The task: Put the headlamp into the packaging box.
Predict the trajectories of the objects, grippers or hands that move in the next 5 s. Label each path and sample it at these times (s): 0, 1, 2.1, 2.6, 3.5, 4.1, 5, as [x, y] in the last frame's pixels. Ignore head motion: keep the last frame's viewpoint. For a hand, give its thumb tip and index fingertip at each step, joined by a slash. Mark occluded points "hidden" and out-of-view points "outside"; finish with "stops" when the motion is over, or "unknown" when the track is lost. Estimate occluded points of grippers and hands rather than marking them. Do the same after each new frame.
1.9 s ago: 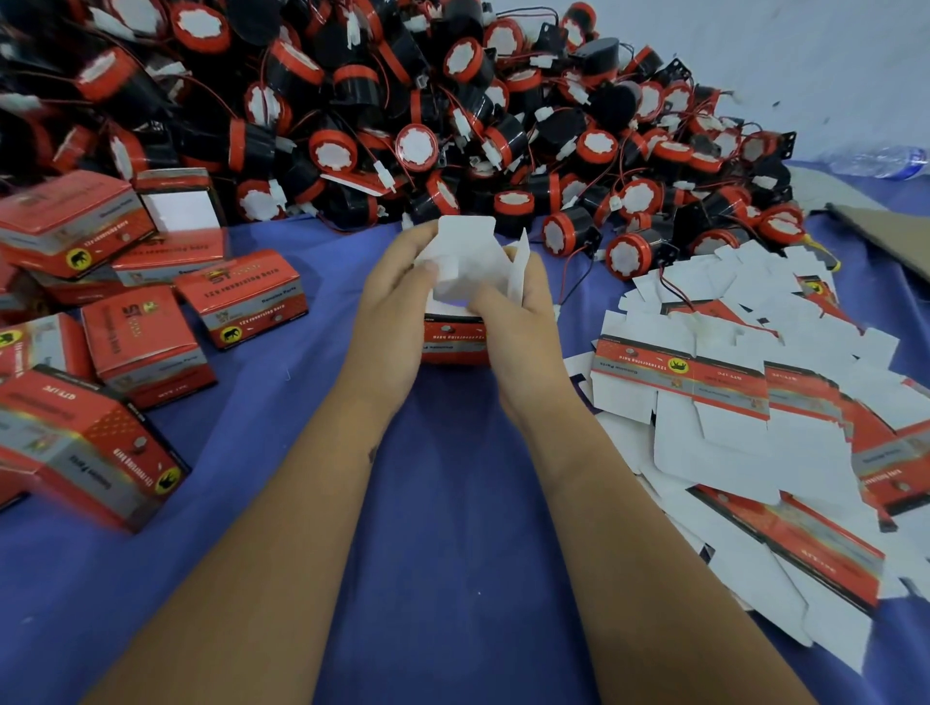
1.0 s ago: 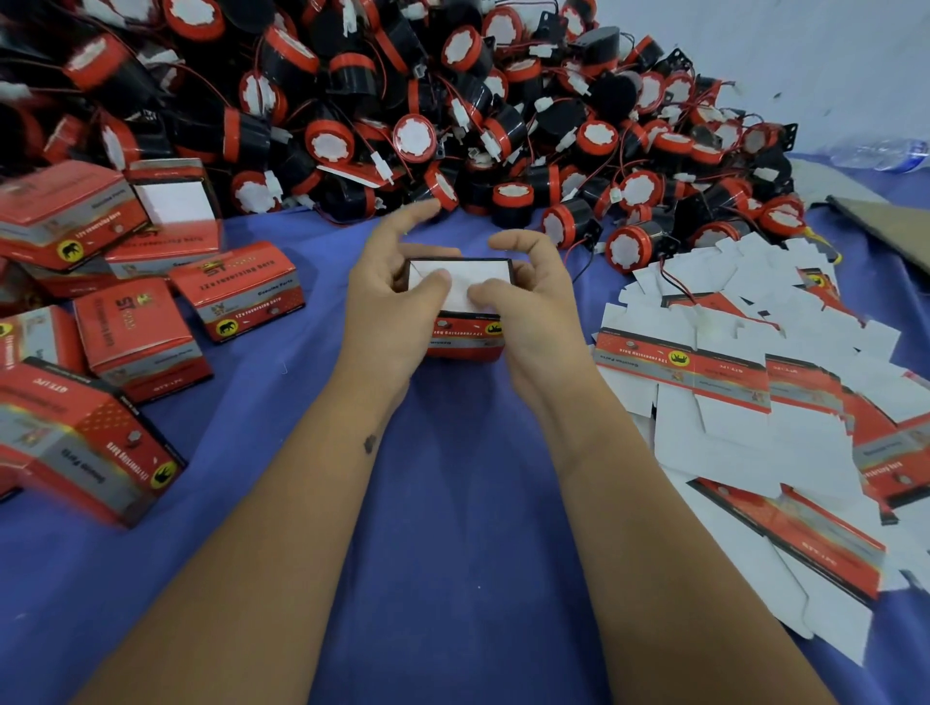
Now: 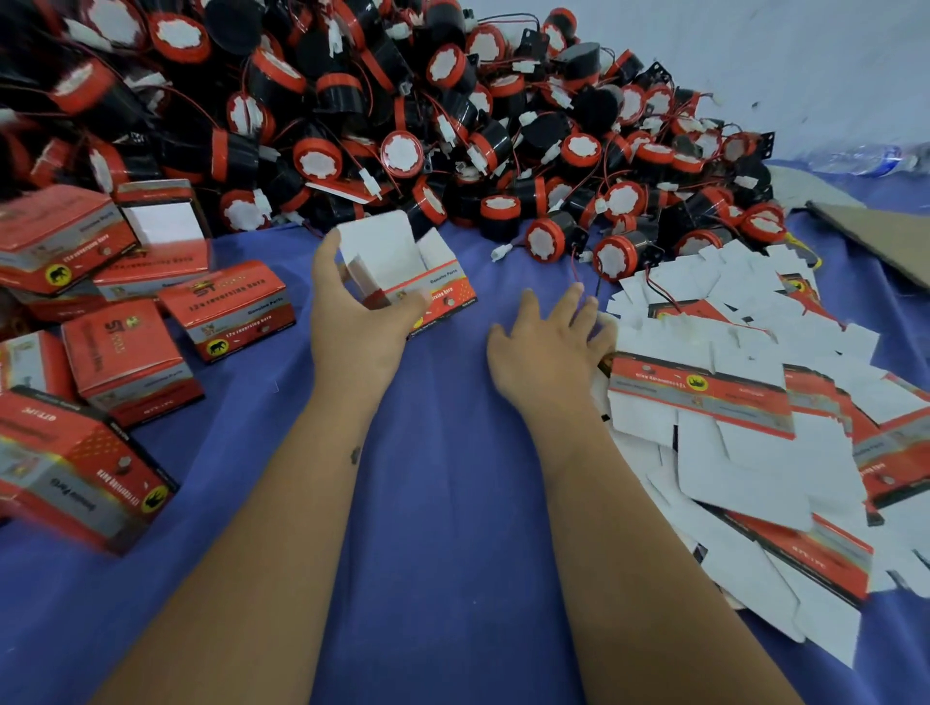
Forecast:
red packaging box: [411, 276] [394, 245] [371, 257] [380, 264] [433, 281] [432, 290] [456, 308]
red and black headlamp: [554, 237] [491, 311] [447, 327] [452, 312] [435, 278] [440, 312] [449, 312]
left hand: [416, 298]/[347, 232] [358, 243]/[342, 236] [317, 259]/[363, 242] [342, 256]/[352, 255] [402, 262]/[421, 252] [414, 297]/[412, 259] [453, 304]/[450, 273]
right hand: [502, 324]/[532, 285] [613, 288]/[628, 276] [553, 242]/[514, 245] [424, 313]/[463, 251] [435, 309]/[440, 266] [434, 304]/[437, 298] [481, 279]/[479, 244]

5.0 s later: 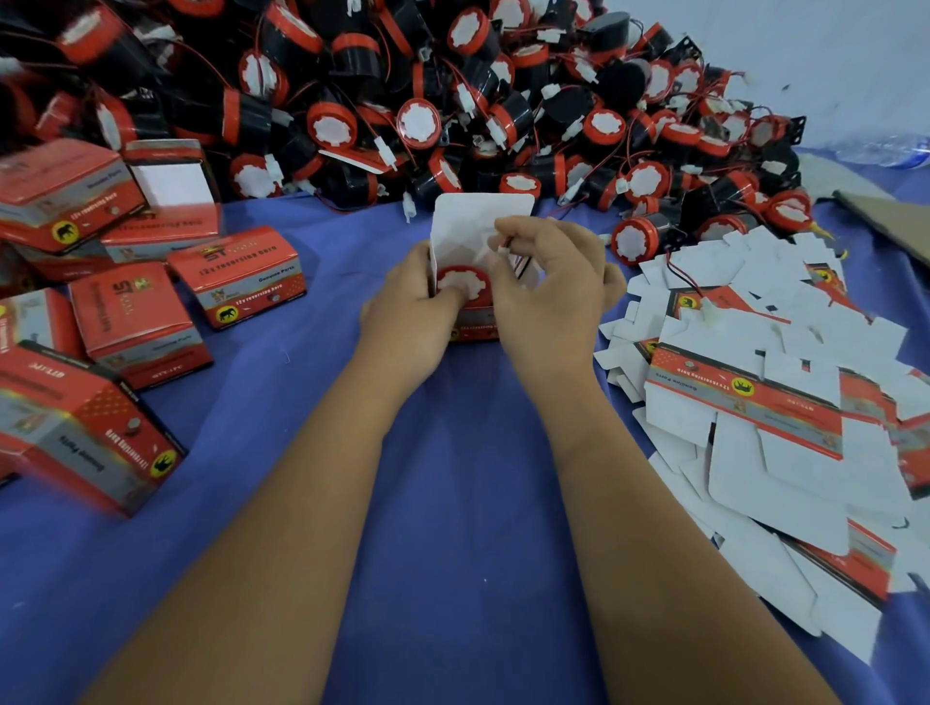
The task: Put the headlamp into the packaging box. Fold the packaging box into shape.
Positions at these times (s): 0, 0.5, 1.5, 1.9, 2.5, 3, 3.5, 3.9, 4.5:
red packaging box: [472, 283] [465, 280] [459, 301] [462, 294] [462, 295] [465, 293] [462, 272] [453, 257] [453, 279]
left hand: [469, 279]/[467, 248] [446, 273]/[427, 233] [407, 273]/[442, 262] [436, 306]/[450, 266] [440, 281]/[452, 259] [453, 308]/[447, 298] [448, 305]/[465, 244] [447, 289]/[460, 247] [470, 305]/[442, 240]
right hand: [500, 254]/[500, 217] [499, 268]/[522, 222] [512, 290]/[481, 269] [477, 303]/[477, 262] [480, 280]/[476, 247] [501, 298]/[472, 269] [498, 308]/[470, 242] [463, 297]/[481, 233] [491, 304]/[473, 258]

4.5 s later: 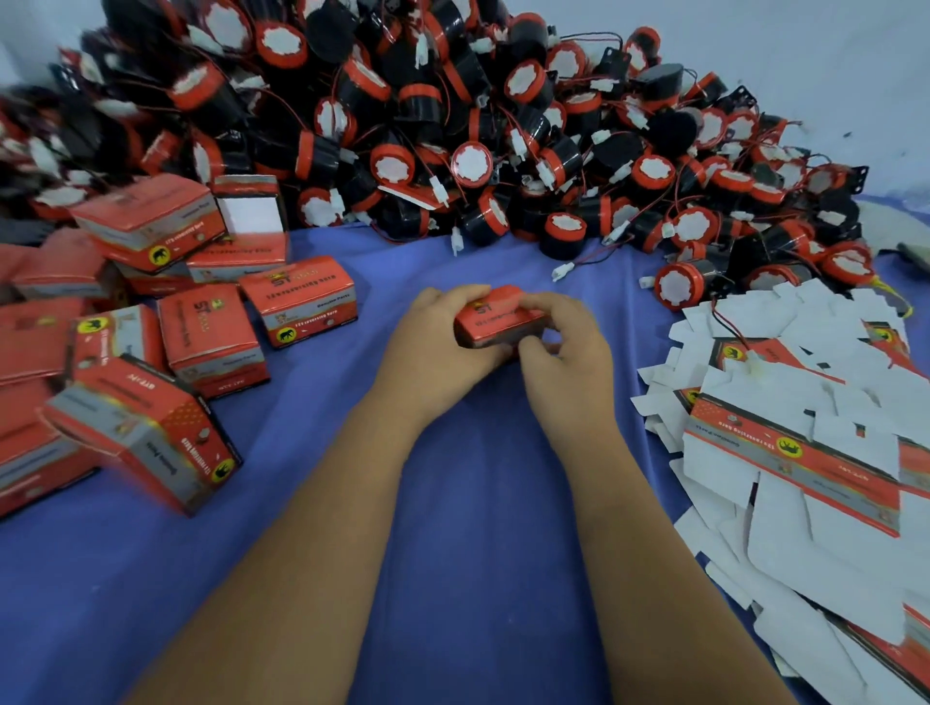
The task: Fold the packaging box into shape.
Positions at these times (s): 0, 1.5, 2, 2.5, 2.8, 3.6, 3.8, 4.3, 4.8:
red packaging box: [497, 317] [247, 231] stops
red packaging box: hidden [709, 418] [718, 370] [548, 312] [497, 290] [484, 259] [490, 256] [501, 274] [510, 299]
left hand: [511, 341]/[488, 278] [467, 339]/[479, 329] [471, 322]/[469, 346] [491, 324]/[477, 315] [439, 305]/[465, 282] [457, 216]/[437, 191] [533, 313]/[485, 233] [479, 290]/[442, 226] [501, 295]/[483, 256]
right hand: [531, 342]/[517, 298] [511, 342]/[518, 310] [609, 282]/[626, 255] [543, 344]/[571, 314] [526, 323]/[540, 288] [464, 329]/[541, 227] [465, 338]/[536, 233] [541, 295]/[535, 283] [521, 302]/[524, 283]

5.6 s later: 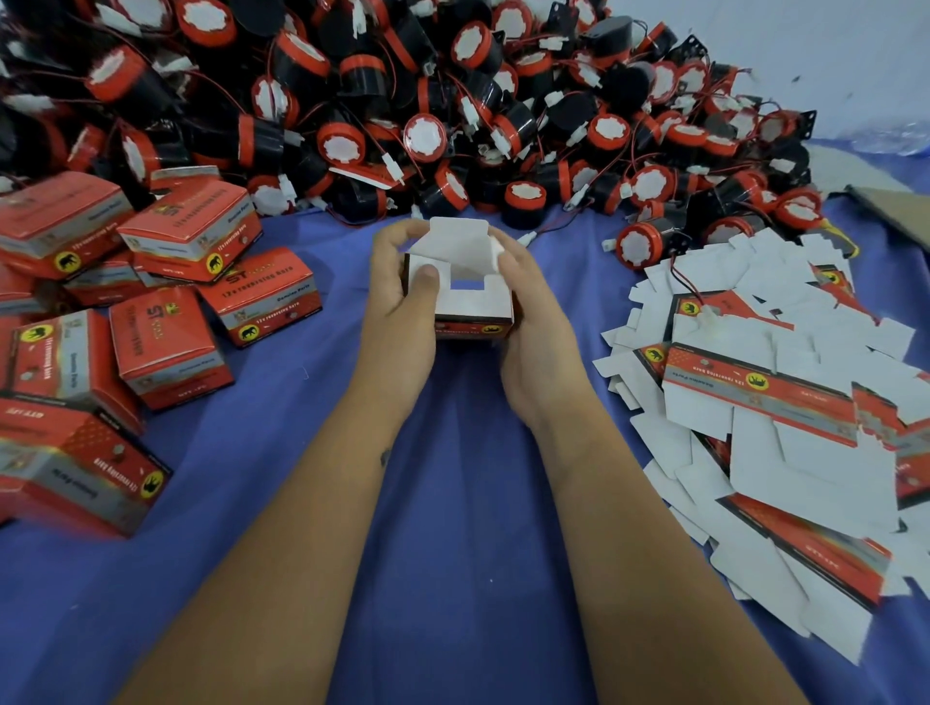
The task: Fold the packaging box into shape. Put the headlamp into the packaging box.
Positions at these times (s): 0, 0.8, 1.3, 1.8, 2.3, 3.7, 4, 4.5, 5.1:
red packaging box: [462, 288] [464, 298] [468, 290] [435, 262] [405, 253] [420, 266] [440, 284] stops
red and black headlamp: [647, 244] [647, 244] [647, 244] [614, 244] [484, 274] [408, 277] [424, 289] [424, 295] [417, 294]
left hand: [427, 267]/[432, 223] [447, 275]/[447, 232] [463, 262]/[404, 227] [468, 298]/[361, 215] [444, 290]/[348, 237] [435, 310]/[385, 254] [437, 336]/[408, 262] [444, 297]/[426, 253] [445, 285]/[437, 258]
right hand: [494, 253]/[469, 234] [474, 289]/[478, 265] [514, 211]/[481, 217] [625, 240]/[654, 221] [499, 256]/[506, 252] [491, 285]/[487, 321] [539, 241]/[538, 244] [470, 269]/[463, 265] [468, 249]/[461, 236]

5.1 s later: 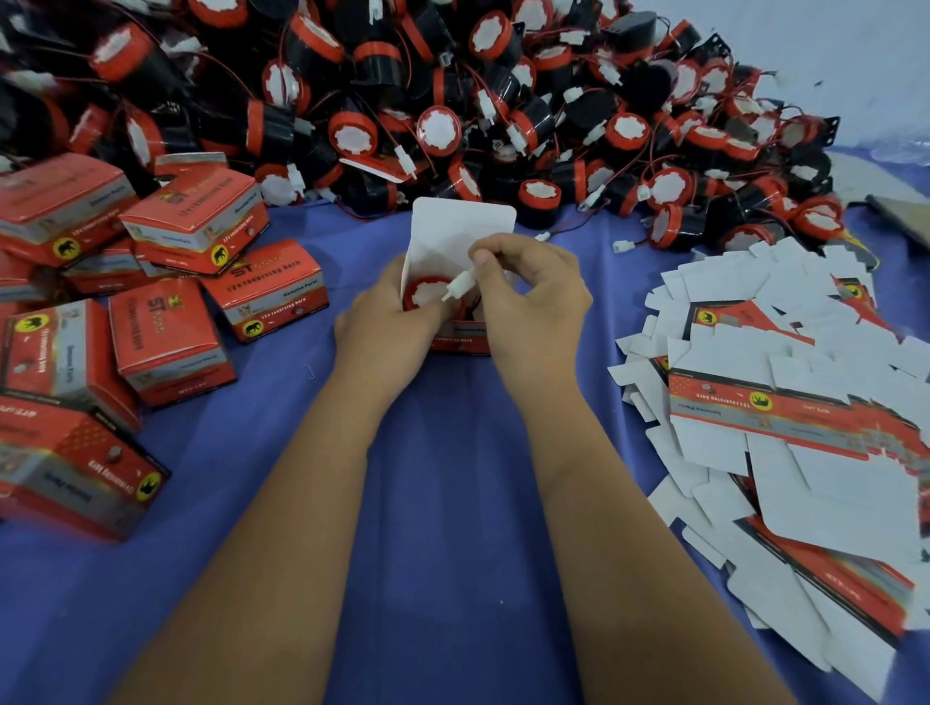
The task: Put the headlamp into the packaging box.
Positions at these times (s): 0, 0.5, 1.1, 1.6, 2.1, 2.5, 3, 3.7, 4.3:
red packaging box: [455, 288] [454, 291] [443, 290] [446, 298] [449, 316] [448, 321] [454, 304] [451, 289] [454, 286]
left hand: [458, 286]/[450, 257] [452, 288]/[440, 259] [393, 234]/[435, 251] [425, 282]/[415, 240] [423, 299]/[426, 296] [437, 291]/[456, 285] [428, 264]/[393, 202] [445, 295]/[444, 243] [440, 276]/[439, 261]
right hand: [483, 250]/[478, 236] [496, 277]/[512, 221] [459, 281]/[454, 304] [461, 292]/[482, 241] [505, 275]/[478, 296] [477, 301]/[456, 297] [513, 274]/[512, 270] [457, 289]/[448, 286] [484, 289]/[491, 308]

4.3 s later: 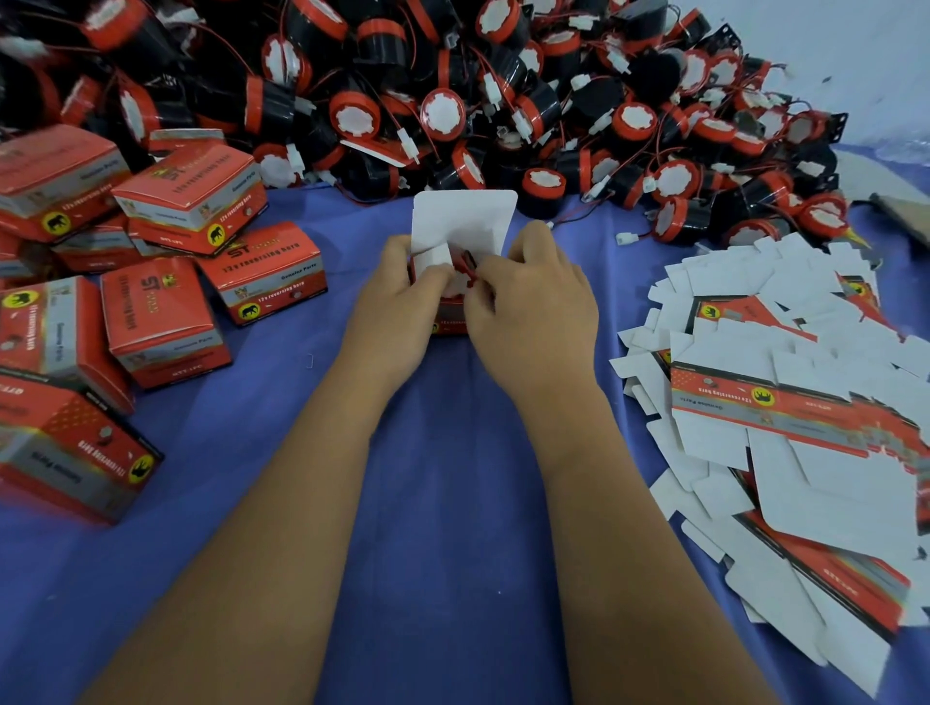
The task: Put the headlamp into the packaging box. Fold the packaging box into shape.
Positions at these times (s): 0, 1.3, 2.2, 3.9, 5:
red packaging box: [456, 273] [455, 282] [457, 290] [198, 223] [198, 223]
left hand: [442, 263]/[442, 248] [429, 277]/[441, 225] [432, 275]/[457, 250] [371, 282]/[382, 271] [429, 292]/[451, 286]
right hand: [487, 276]/[493, 296] [482, 274]/[520, 223] [484, 280]/[475, 252] [340, 173]/[333, 164] [562, 280]/[592, 254]

